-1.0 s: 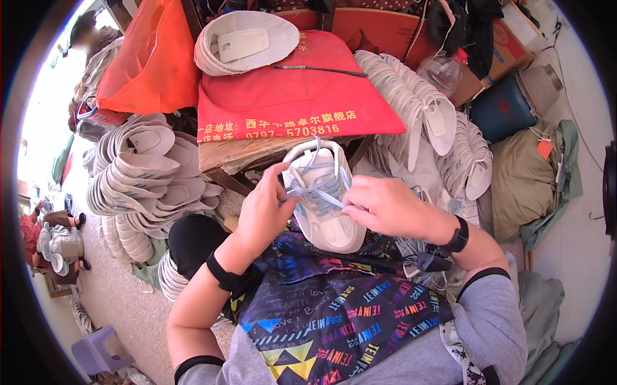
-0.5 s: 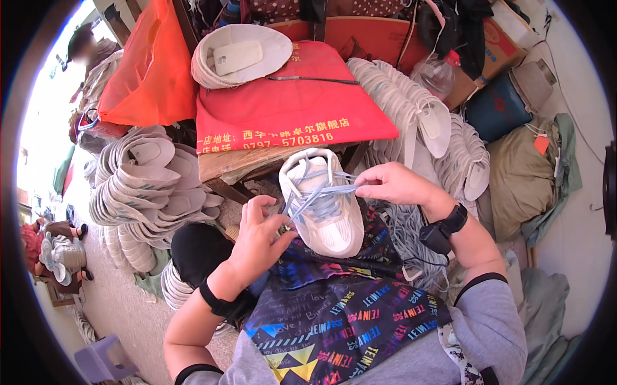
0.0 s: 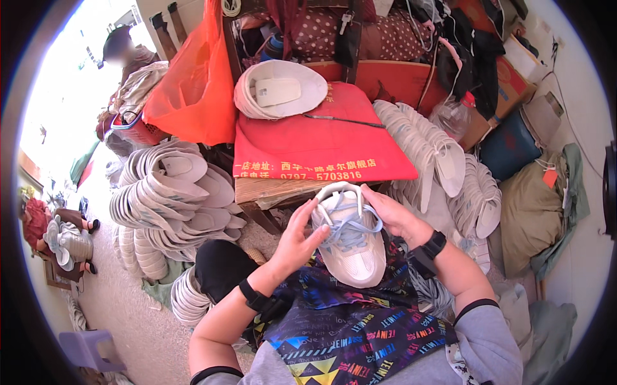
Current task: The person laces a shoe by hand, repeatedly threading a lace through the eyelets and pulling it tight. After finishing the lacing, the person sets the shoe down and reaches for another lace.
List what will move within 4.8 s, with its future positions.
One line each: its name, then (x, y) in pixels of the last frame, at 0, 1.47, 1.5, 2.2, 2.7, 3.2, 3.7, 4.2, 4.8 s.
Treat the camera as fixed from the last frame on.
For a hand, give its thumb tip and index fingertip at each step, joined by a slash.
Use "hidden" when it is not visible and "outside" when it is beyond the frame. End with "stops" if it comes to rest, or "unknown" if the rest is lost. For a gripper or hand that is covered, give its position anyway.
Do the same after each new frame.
white sneaker upper: hidden (252, 230) (246, 229) (339, 221) (352, 237) (341, 228) stops
light blue shoelace: hidden hidden hidden hidden hidden hidden hidden (395, 221) (363, 235)
left hand: (324, 228)/(316, 200) (262, 247)/(257, 244) (258, 248)/(254, 244) (289, 205)/(282, 192) (340, 214)/(321, 186) (324, 204)/(313, 183) (322, 222)/(301, 184) (391, 233)/(391, 195) (355, 237)/(358, 249)
right hand: (362, 183)/(344, 198) (356, 199)/(370, 164) (349, 202)/(359, 167) (368, 204)/(351, 202) (353, 194)/(351, 171) (411, 228)/(406, 228) (411, 250)/(411, 248) (404, 223)/(400, 221) (376, 227)/(365, 212)

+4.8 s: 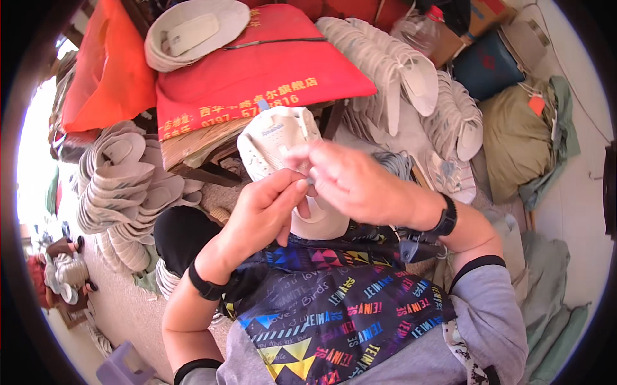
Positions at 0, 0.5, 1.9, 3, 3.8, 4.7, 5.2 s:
light blue shoelace: (308, 180) (295, 182) (288, 181) (284, 184) (302, 179) (305, 177) (300, 180)
left hand: (298, 185)/(307, 198) (274, 193)/(280, 175) (219, 233)/(225, 237) (117, 292)/(113, 280) (278, 191)/(278, 197) (284, 191)/(275, 193) (272, 200)/(272, 178)
right hand: (323, 167)/(304, 150) (317, 170)/(317, 165) (341, 170)/(346, 165) (501, 204)/(506, 209) (329, 164)/(329, 171) (325, 171)/(332, 166) (318, 173)/(321, 172)

